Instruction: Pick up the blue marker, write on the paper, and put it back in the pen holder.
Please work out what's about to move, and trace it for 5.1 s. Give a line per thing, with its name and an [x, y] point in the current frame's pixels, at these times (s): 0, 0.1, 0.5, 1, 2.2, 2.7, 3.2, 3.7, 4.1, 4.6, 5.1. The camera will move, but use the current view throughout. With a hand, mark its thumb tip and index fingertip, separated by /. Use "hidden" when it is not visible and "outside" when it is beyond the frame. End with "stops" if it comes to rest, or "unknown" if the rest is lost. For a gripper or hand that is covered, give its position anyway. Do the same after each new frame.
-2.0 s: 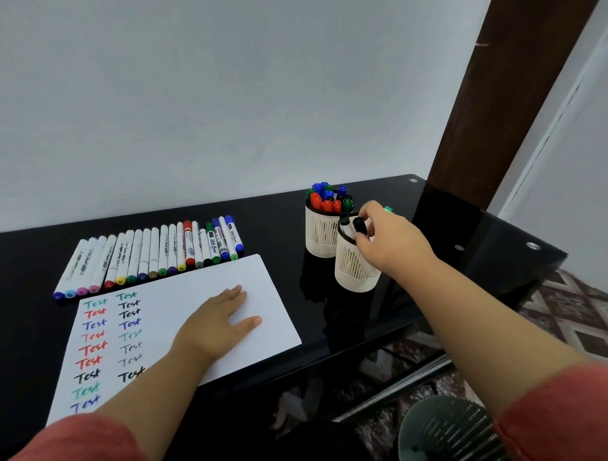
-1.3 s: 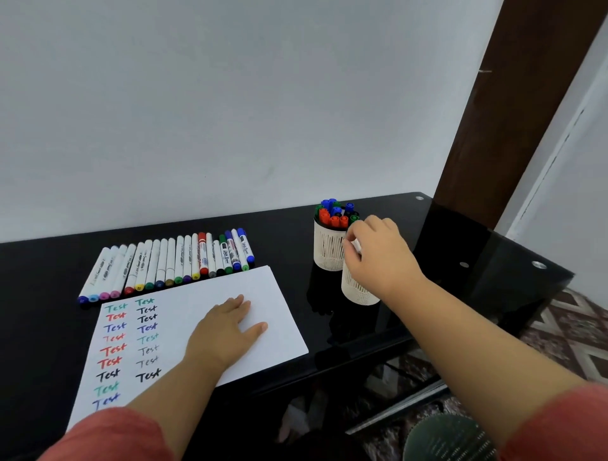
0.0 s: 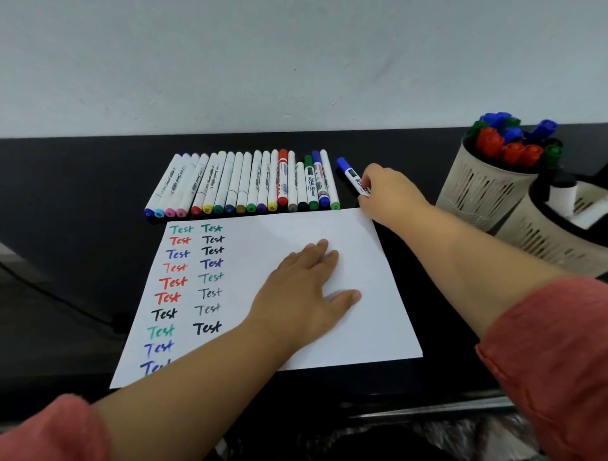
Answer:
blue whiteboard marker: [355, 180] [359, 175] [369, 213] [283, 278] [207, 285] [248, 269] [243, 316] [223, 324] [226, 325] [231, 325] [240, 321]
blue marker cap: [343, 164] [347, 158] [331, 207] [230, 297] [173, 323] [141, 322] [133, 301] stops
left hand: [358, 281]/[339, 234] [358, 281]/[338, 235] [344, 260]/[317, 214] [238, 293]/[243, 269] [181, 316]/[183, 352] [162, 308]/[166, 339] [145, 288]/[160, 315] [154, 286]/[163, 309] stops
right hand: [362, 192]/[365, 183] [365, 189]/[366, 176] [390, 210]/[380, 207] [318, 236]/[307, 252] [214, 260]/[209, 284] [247, 246]/[238, 271] [225, 288]/[243, 317] [200, 301]/[218, 323] [207, 301]/[224, 326] [213, 302]/[228, 328] [224, 299]/[237, 328]

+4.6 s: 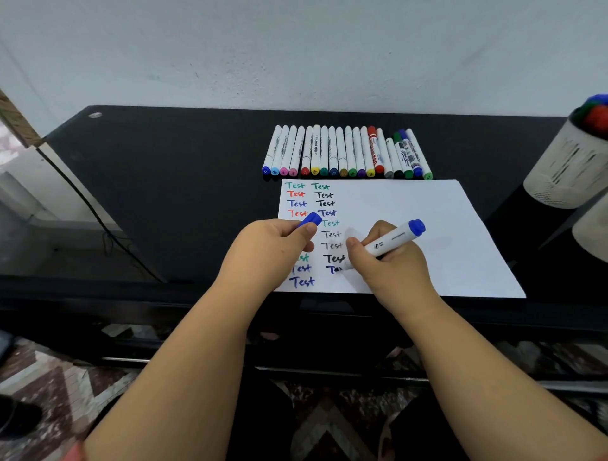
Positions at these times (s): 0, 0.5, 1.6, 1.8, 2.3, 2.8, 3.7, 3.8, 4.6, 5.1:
blue whiteboard marker: [383, 245] [391, 242] [407, 223] [397, 221] [395, 225] [394, 214] outside outside outside outside
blue marker cap: [311, 221] [311, 220] [353, 241] [345, 236] [348, 240] [348, 226] outside outside outside outside
left hand: [312, 215]/[317, 235] [312, 216]/[318, 234] [359, 243]/[360, 225] [355, 239]/[359, 221] [358, 242]/[364, 237] [354, 228]/[358, 214] [519, 213]/[506, 188] [518, 216]/[500, 192] [476, 237]/[451, 203] [475, 237]/[450, 203]
right hand: [350, 235]/[368, 253] [359, 234]/[376, 254] [380, 203]/[400, 224] [389, 197]/[375, 221] [382, 206]/[396, 227] [394, 198]/[399, 201] outside outside outside outside

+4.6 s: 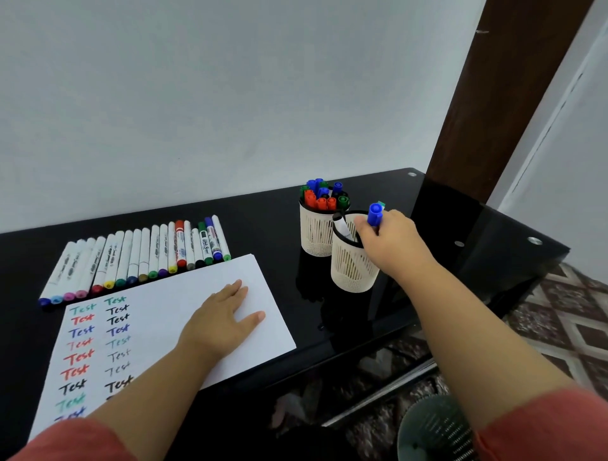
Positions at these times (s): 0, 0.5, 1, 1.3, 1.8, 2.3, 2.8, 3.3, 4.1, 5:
blue whiteboard marker: [374, 221] [365, 229] [357, 236] [357, 236] [357, 236] hidden hidden hidden hidden hidden
blue marker cap: [375, 214] [366, 224] [357, 234] [357, 234] [357, 234] hidden hidden hidden hidden hidden
white art marker with blue ends: [57, 273] [57, 273] [57, 273] [57, 273] [57, 273] [57, 273] [49, 277] [51, 284] [74, 300] [152, 290]
white marker cap with blue end: hidden hidden hidden hidden hidden hidden hidden hidden [80, 351] [116, 332]
left hand: [260, 305]/[243, 278] [260, 305]/[244, 278] [261, 306]/[244, 279] [255, 309]/[239, 283] [135, 342]/[128, 312] [8, 362]/outside [3, 362]/outside [4, 361]/outside [37, 357]/[42, 333] [118, 323]/[119, 327]
right hand: [357, 214]/[374, 238] [355, 207]/[365, 232] [360, 206]/[362, 221] [326, 212]/[329, 221] [157, 281]/[177, 282] [38, 294]/[31, 285] [59, 281]/[32, 287] [55, 275]/[32, 285] [51, 300]/[59, 298] [138, 282]/[131, 298]

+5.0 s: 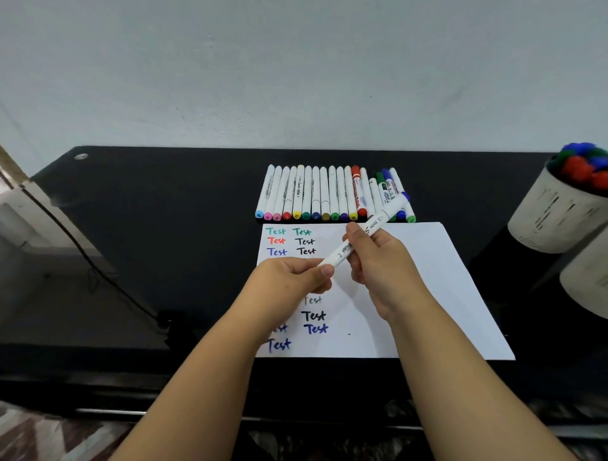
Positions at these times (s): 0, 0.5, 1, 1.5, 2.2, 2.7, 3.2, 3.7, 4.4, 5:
white art marker with blue ends: [361, 235] [394, 226] [399, 250] [391, 309] [384, 317] [388, 316] [395, 313] [405, 300] [403, 313] [425, 306]
white marker cap with blue end: [325, 267] [305, 283] [274, 276] [285, 284] [290, 282] [291, 282] [291, 285] stops
left hand: [331, 259]/[334, 264] [303, 278]/[313, 292] [282, 272]/[288, 289] [290, 283]/[295, 287] [292, 280]/[292, 275] [294, 282]/[292, 274] [294, 284]/[298, 288] stops
right hand: [348, 222]/[340, 237] [378, 216]/[373, 230] [382, 238]/[369, 248] [348, 296]/[367, 320] [340, 306]/[361, 327] [346, 304]/[369, 326] [355, 302]/[378, 324] [370, 285]/[366, 304] [354, 302]/[379, 322] [375, 292]/[405, 314]

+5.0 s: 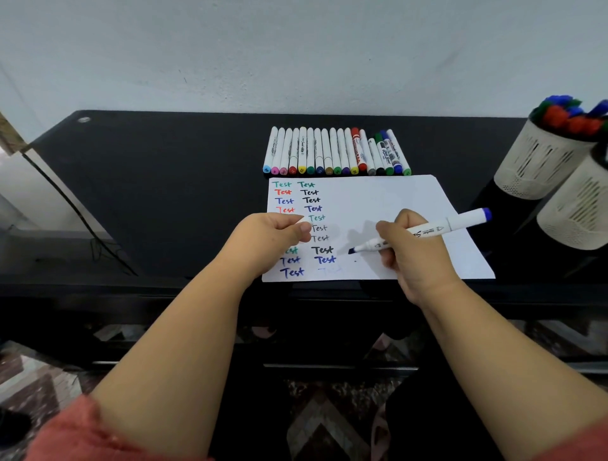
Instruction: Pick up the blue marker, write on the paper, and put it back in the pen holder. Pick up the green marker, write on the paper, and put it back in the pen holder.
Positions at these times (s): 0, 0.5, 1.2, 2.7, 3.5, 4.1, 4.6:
white art marker with blue ends: [421, 232] [422, 221] [389, 208] [470, 187] [478, 207] hidden hidden
white marker cap with blue end: [304, 221] [336, 236] [333, 223] hidden hidden hidden hidden
left hand: [308, 220]/[308, 220] [345, 240]/[353, 227] [344, 223]/[350, 214] [389, 197]/[370, 166] [383, 210]/[362, 179] [385, 204]/[365, 175] [383, 204]/[364, 171]
right hand: [378, 224]/[404, 236] [377, 204]/[404, 224] [379, 194]/[388, 211] [482, 198]/[481, 199] [485, 210]/[493, 200] [435, 162]/[435, 153] [400, 160]/[398, 147]

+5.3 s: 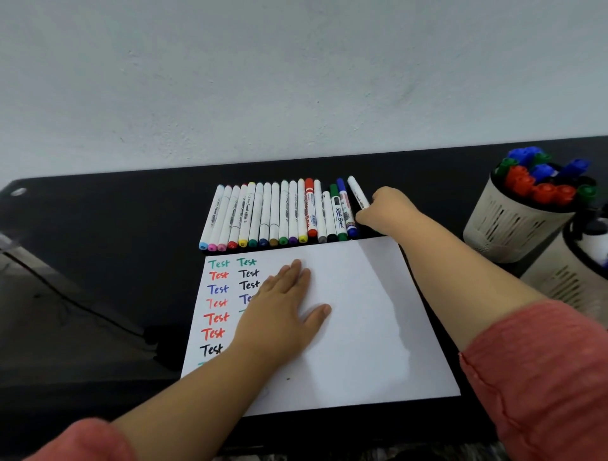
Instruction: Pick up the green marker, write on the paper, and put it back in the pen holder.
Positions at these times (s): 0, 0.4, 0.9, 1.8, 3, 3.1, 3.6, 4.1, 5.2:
white art marker with green ends: [362, 201] [360, 230] [318, 315] [305, 306] [326, 316] [333, 319] [308, 374] [308, 372] [314, 369]
white marker cap with green end: [353, 183] [323, 211] [267, 322] [263, 330] [230, 333] [226, 330] [222, 325] [224, 325] [232, 329]
left hand: [327, 294]/[307, 252] [313, 275]/[284, 233] [271, 325]/[271, 291] [259, 332]/[266, 311] [226, 336]/[229, 310] [221, 333]/[224, 306] [220, 331]/[221, 306] [221, 332]/[223, 304] [225, 334]/[226, 306]
right hand: [362, 215]/[370, 212] [381, 234]/[362, 238] [367, 298]/[349, 293] [274, 298]/[270, 320] [296, 296]/[293, 317] [300, 298]/[299, 318] [258, 356]/[276, 381] [262, 354]/[280, 383] [275, 356]/[294, 386]

